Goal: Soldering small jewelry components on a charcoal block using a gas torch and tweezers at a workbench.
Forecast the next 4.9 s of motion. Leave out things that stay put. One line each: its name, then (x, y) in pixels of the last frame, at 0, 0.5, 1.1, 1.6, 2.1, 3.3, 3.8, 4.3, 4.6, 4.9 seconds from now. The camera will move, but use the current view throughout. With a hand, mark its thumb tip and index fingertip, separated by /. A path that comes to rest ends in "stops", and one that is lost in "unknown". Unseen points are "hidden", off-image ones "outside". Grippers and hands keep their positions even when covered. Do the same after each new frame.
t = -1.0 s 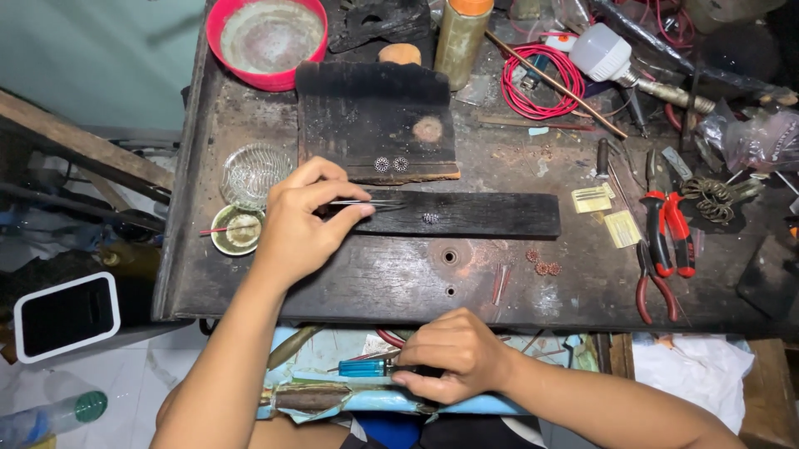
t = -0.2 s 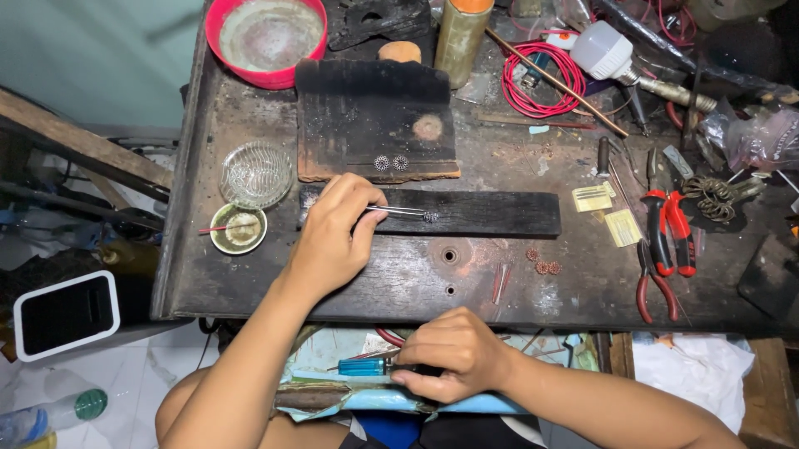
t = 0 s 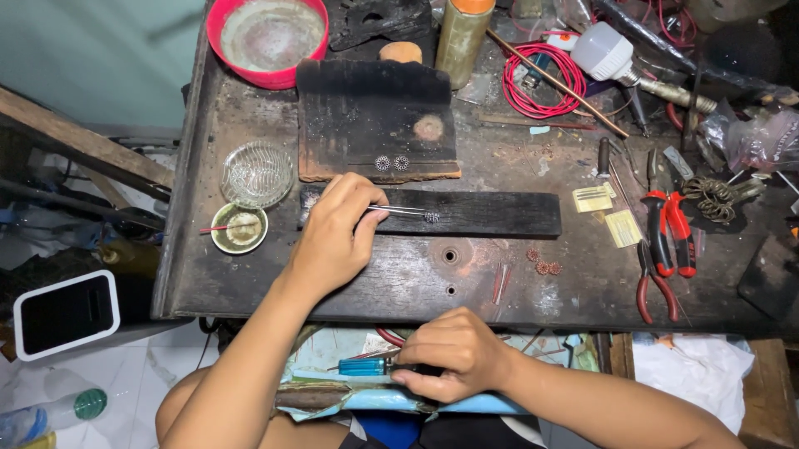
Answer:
metal tweezers: (387, 210) (388, 209) (388, 209) (367, 224) (362, 278) (373, 272) (373, 273) (374, 253) (384, 231) (387, 229)
left hand: (378, 214)/(383, 208) (380, 213)/(385, 207) (378, 215)/(383, 209) (369, 230)/(372, 215) (367, 282)/(364, 272) (378, 277)/(376, 268) (377, 276)/(377, 267) (381, 257)/(376, 248) (393, 239)/(387, 230) (396, 237)/(390, 226)
right hand: (397, 372)/(403, 365) (397, 372)/(403, 365) (397, 372)/(403, 365) (398, 372)/(405, 366) (396, 370)/(402, 362) (395, 370)/(401, 363) (395, 369)/(401, 362) (391, 340)/(395, 277) (383, 336)/(401, 252) (381, 334)/(400, 246)

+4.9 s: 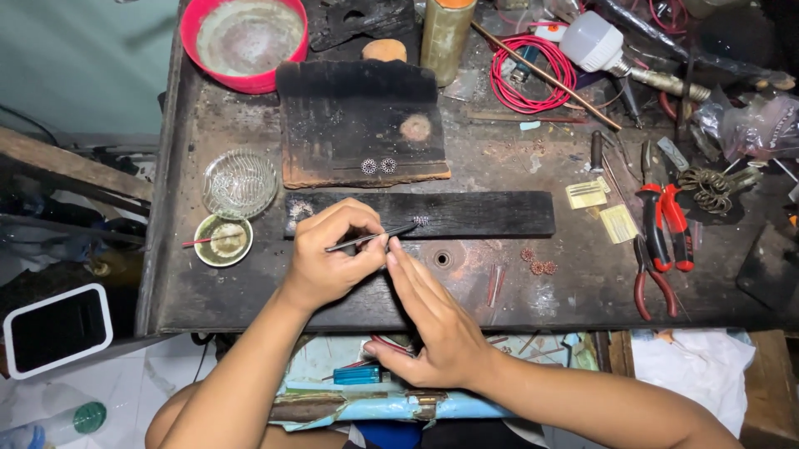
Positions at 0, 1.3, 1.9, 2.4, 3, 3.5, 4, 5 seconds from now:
metal tweezers: (372, 238) (374, 239) (374, 240) (374, 239) (372, 264) (425, 302) (421, 317) (421, 317)
left hand: (381, 245)/(374, 235) (386, 246)/(379, 236) (388, 246)/(380, 235) (388, 246)/(380, 235) (380, 265)/(379, 259) (425, 309)/(423, 310) (190, 260)/(185, 256) (29, 428)/(30, 413)
right hand: (371, 346)/(386, 256) (371, 345)/(389, 251) (371, 345)/(389, 251) (371, 345)/(389, 252) (381, 346)/(388, 280) (449, 354)/(448, 342) (535, 326)/(522, 322) (385, 407)/(377, 376)

